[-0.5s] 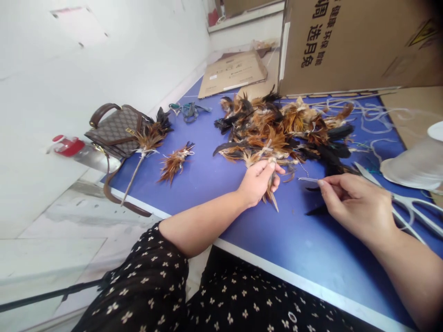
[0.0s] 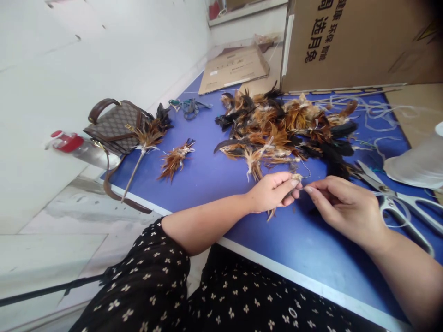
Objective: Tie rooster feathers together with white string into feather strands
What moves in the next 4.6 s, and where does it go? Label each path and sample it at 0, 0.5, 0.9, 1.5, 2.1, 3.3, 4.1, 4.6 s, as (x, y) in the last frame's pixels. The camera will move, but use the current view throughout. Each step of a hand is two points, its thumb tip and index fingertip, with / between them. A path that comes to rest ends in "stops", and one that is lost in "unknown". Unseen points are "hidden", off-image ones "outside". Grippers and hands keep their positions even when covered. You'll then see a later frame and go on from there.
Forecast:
small bunch of brown rooster feathers: (284, 194) (303, 213) (295, 207) (295, 200) (295, 196) (292, 194) (292, 196) (293, 190)
white string: (305, 188) (305, 218) (311, 204) (302, 194) (307, 191) (299, 181) stops
left hand: (303, 181)/(300, 188) (311, 214)/(309, 222) (314, 201)/(311, 210) (301, 196)/(296, 205) (308, 188)/(304, 197) (302, 177)/(298, 186) stops
right hand: (308, 191)/(306, 193) (311, 204)/(314, 214) (310, 194)/(311, 202) (305, 207)/(301, 211) (306, 194)/(309, 202) (300, 194)/(305, 207) (297, 192)/(299, 201) (292, 196)/(295, 204)

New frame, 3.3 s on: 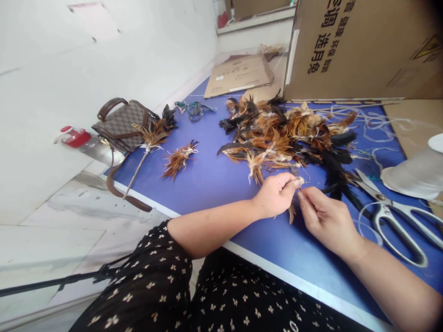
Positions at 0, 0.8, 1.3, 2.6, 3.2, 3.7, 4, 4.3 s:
small bunch of brown rooster feathers: (291, 198) (291, 199) (293, 194) (299, 194) (306, 209) (299, 190) (295, 195) (291, 198)
white string: (299, 185) (299, 187) (299, 186) (301, 188) (308, 209) (304, 186) (299, 189) (301, 185)
left hand: (302, 182)/(297, 190) (301, 185)/(299, 192) (301, 183)/(298, 192) (302, 190)/(303, 194) (295, 212)/(302, 215) (303, 186)/(304, 193) (301, 187)/(302, 193) (303, 180)/(304, 187)
right hand: (299, 199)/(304, 211) (297, 196)/(298, 205) (291, 200)/(294, 208) (294, 206)/(290, 208) (314, 205)/(308, 209) (298, 202)/(299, 208) (295, 207)/(294, 215) (298, 200)/(300, 208)

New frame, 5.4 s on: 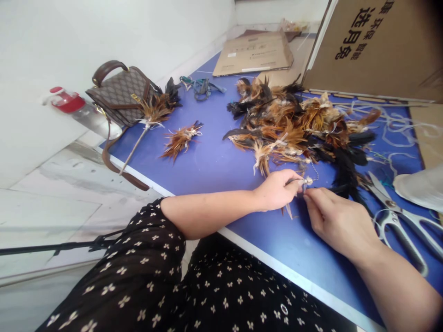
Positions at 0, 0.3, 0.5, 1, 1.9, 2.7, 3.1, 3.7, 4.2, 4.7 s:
small bunch of brown rooster feathers: (294, 194) (311, 203) (307, 192) (310, 194) (303, 192) (308, 215) (311, 214) (304, 219) (297, 233) (303, 234)
white string: (307, 184) (314, 203) (318, 190) (321, 193) (317, 184) (317, 197) (319, 189) (310, 197) (318, 207) (326, 196)
left hand: (301, 182)/(303, 187) (303, 203)/(306, 209) (309, 187)/(309, 197) (312, 191)/(312, 201) (316, 185)/(310, 194) (313, 197)/(318, 204) (322, 194)/(315, 192) (315, 191)/(309, 196) (315, 208)/(309, 204) (325, 215)/(312, 209)
right hand: (307, 199)/(305, 199) (319, 200)/(313, 201) (314, 198)/(313, 204) (317, 197)/(316, 204) (315, 190)/(310, 186) (318, 194)/(312, 194) (320, 190)/(316, 197) (308, 201)/(308, 207) (327, 202)/(325, 210) (343, 192)/(342, 189)

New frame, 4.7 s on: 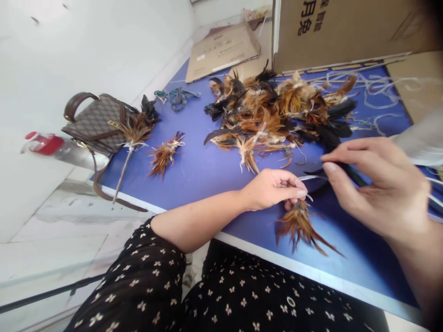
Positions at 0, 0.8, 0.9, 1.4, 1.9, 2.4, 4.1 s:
small bunch of brown rooster feathers: (298, 222) (292, 206) (289, 205) (284, 204) (282, 189) (281, 201) (302, 207)
white string: (311, 178) (305, 193) (307, 189) (307, 199) (303, 186) (297, 189) (305, 191)
left hand: (315, 197)/(304, 194) (306, 187)/(294, 181) (306, 188)/(291, 181) (302, 190)/(294, 186) (298, 173)/(294, 174) (298, 177)/(293, 179) (304, 183)/(295, 181)
right hand: (326, 170)/(324, 167) (302, 200)/(303, 205) (305, 197)/(306, 201) (297, 184)/(296, 183) (297, 184)/(299, 184) (303, 182)/(293, 176) unknown

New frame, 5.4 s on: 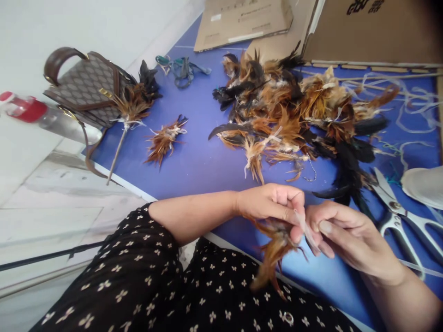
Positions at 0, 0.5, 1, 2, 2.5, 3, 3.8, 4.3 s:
small bunch of brown rooster feathers: (278, 247) (268, 238) (281, 224) (268, 232) (298, 223) (291, 209) (292, 226) (289, 221)
white string: (307, 232) (301, 226) (303, 212) (302, 213) (331, 202) (321, 196) (306, 206) (306, 203)
left hand: (312, 224)/(296, 219) (297, 222)/(295, 219) (309, 207)/(296, 201) (304, 214)/(295, 217) (313, 207)/(293, 201) (299, 191)/(284, 189) (303, 208)/(295, 212) (306, 201)/(300, 205)
right hand: (320, 221)/(315, 231) (304, 216)/(304, 229) (312, 207)/(309, 217) (305, 208)/(305, 220) unknown

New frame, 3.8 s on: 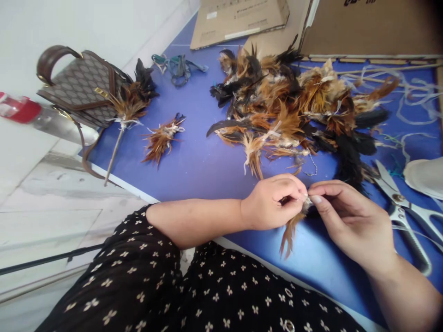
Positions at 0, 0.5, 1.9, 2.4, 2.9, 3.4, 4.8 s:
small bunch of brown rooster feathers: (293, 221) (291, 217) (299, 217) (296, 216) (288, 218) (290, 217) (285, 198)
white string: (308, 200) (307, 197) (314, 196) (312, 197) (312, 203) (311, 196) (333, 212)
left hand: (305, 202)/(296, 207) (307, 196)/(302, 199) (299, 203)/(303, 209) (317, 182)/(310, 195) (325, 206)/(302, 201) (321, 198)/(304, 199) (302, 171)/(290, 181)
right hand: (312, 198)/(309, 195) (311, 197)/(313, 193) (321, 191)/(321, 191) (321, 191)/(319, 190) stops

